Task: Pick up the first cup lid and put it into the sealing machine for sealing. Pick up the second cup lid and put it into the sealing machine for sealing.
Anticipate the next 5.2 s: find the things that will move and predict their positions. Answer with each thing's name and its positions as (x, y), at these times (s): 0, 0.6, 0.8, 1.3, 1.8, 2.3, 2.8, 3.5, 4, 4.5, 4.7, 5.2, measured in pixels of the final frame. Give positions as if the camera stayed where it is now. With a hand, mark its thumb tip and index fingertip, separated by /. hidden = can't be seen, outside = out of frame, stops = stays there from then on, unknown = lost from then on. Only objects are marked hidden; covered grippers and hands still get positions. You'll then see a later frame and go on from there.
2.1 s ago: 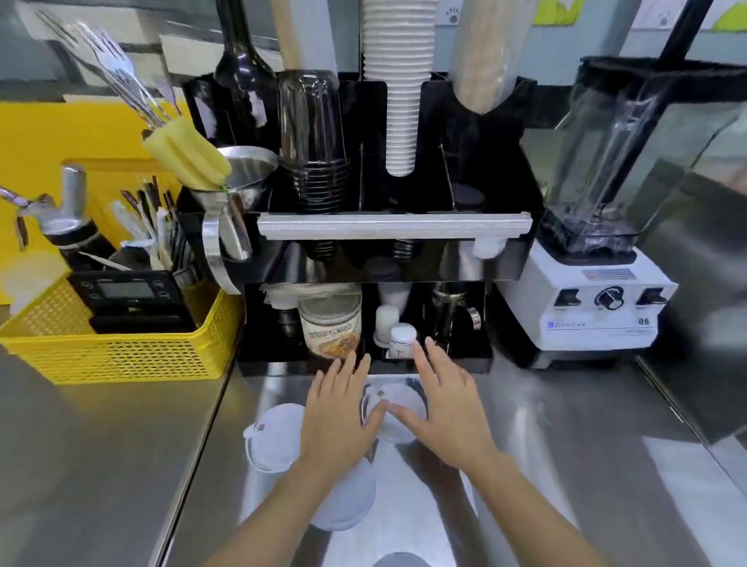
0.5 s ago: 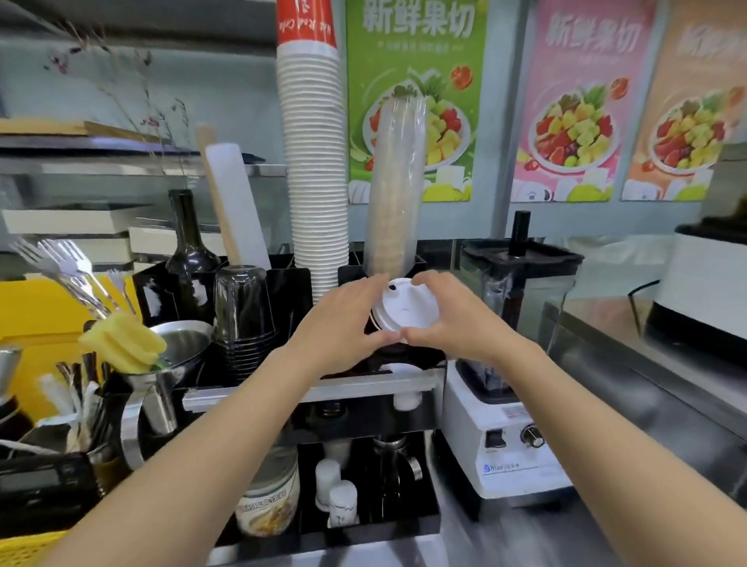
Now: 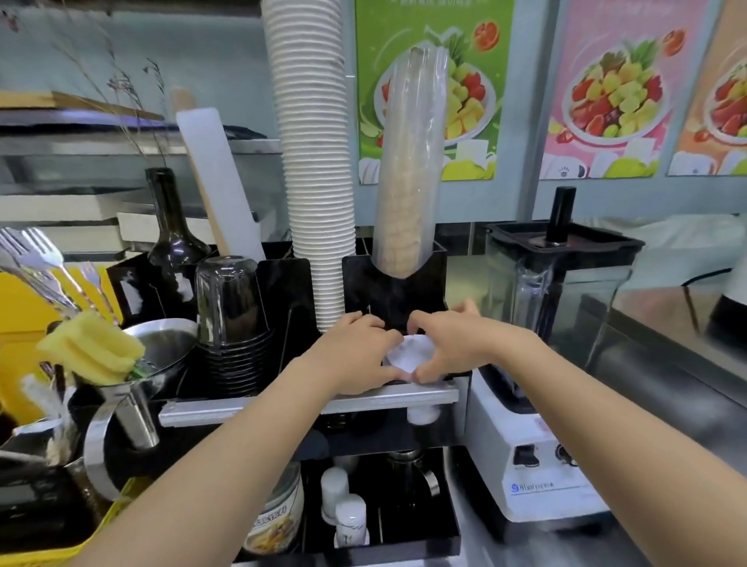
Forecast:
white plastic cup lid: (411, 354) (412, 376) (413, 378) (412, 386) hidden hidden hidden hidden hidden hidden hidden hidden
white plastic cup lid: outside outside outside outside outside outside outside (427, 383) (417, 345) (414, 372) (416, 373) (423, 375)
left hand: (411, 368)/(404, 338) (391, 361)/(402, 360) (390, 363)/(398, 367) (388, 368)/(383, 320) outside outside outside (419, 436)/(404, 341) (414, 361)/(412, 315) (400, 357)/(388, 374) (401, 357)/(389, 372) (407, 356)/(399, 359)
right hand: (406, 373)/(412, 336) (432, 374)/(403, 360) (438, 366)/(417, 366) (409, 360)/(414, 297) outside outside outside (409, 440)/(417, 348) (409, 361)/(409, 318) (419, 383)/(412, 360) (428, 378)/(421, 368) (419, 372)/(408, 336)

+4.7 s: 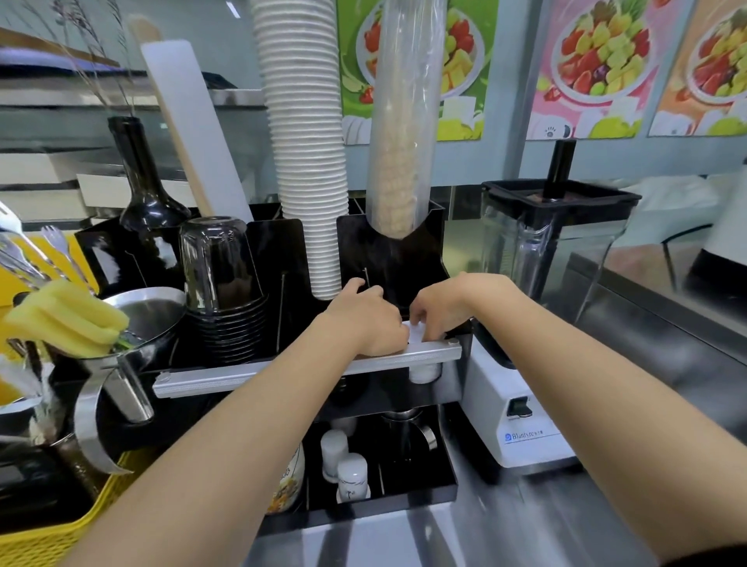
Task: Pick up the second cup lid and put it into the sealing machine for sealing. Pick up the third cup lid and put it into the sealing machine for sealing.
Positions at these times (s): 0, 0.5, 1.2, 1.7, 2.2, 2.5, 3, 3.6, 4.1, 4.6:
white plastic cup lid: outside outside outside outside (341, 516) (423, 306) (419, 294) (414, 331) stops
left hand: (401, 319)/(387, 335) (407, 317)/(398, 321) outside/(259, 510) outside outside/(297, 521) (411, 353)/(395, 285) (421, 309)/(411, 262) (401, 322)/(393, 323) (416, 333)/(399, 328) (404, 311)/(392, 282)
right hand: (428, 338)/(419, 329) (420, 332)/(405, 298) outside/(287, 505) outside outside/(333, 528) (422, 359)/(422, 304) (421, 316)/(408, 265) (427, 339)/(403, 315) (434, 337)/(421, 323) (409, 294)/(406, 249)

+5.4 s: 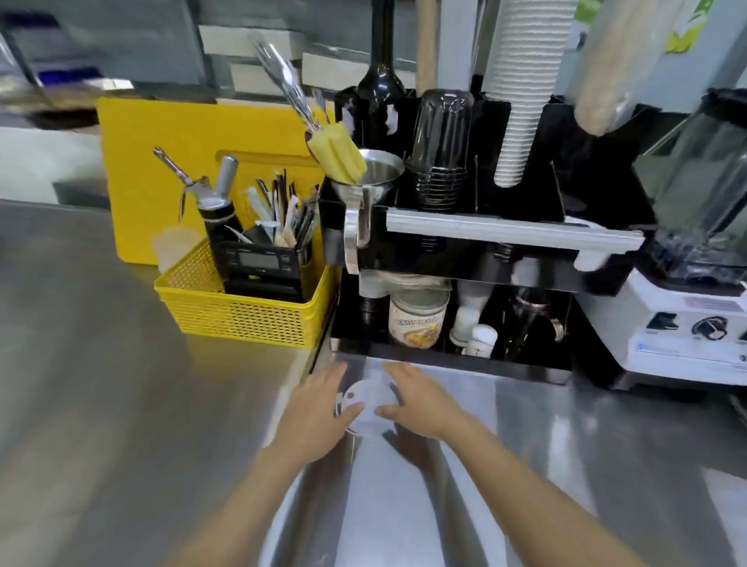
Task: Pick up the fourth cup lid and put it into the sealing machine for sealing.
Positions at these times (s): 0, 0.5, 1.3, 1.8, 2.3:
white plastic cup lid: (369, 408) (368, 408) (572, 209) (596, 201) (572, 233)
left hand: (362, 397)/(345, 358) (360, 422)/(356, 388) (567, 221)/(566, 175) (598, 182)/(600, 179) (567, 211)/(576, 215)
right hand: (374, 404)/(383, 357) (359, 422)/(376, 383) (572, 235)/(594, 183) (607, 199)/(602, 162) (593, 232)/(567, 205)

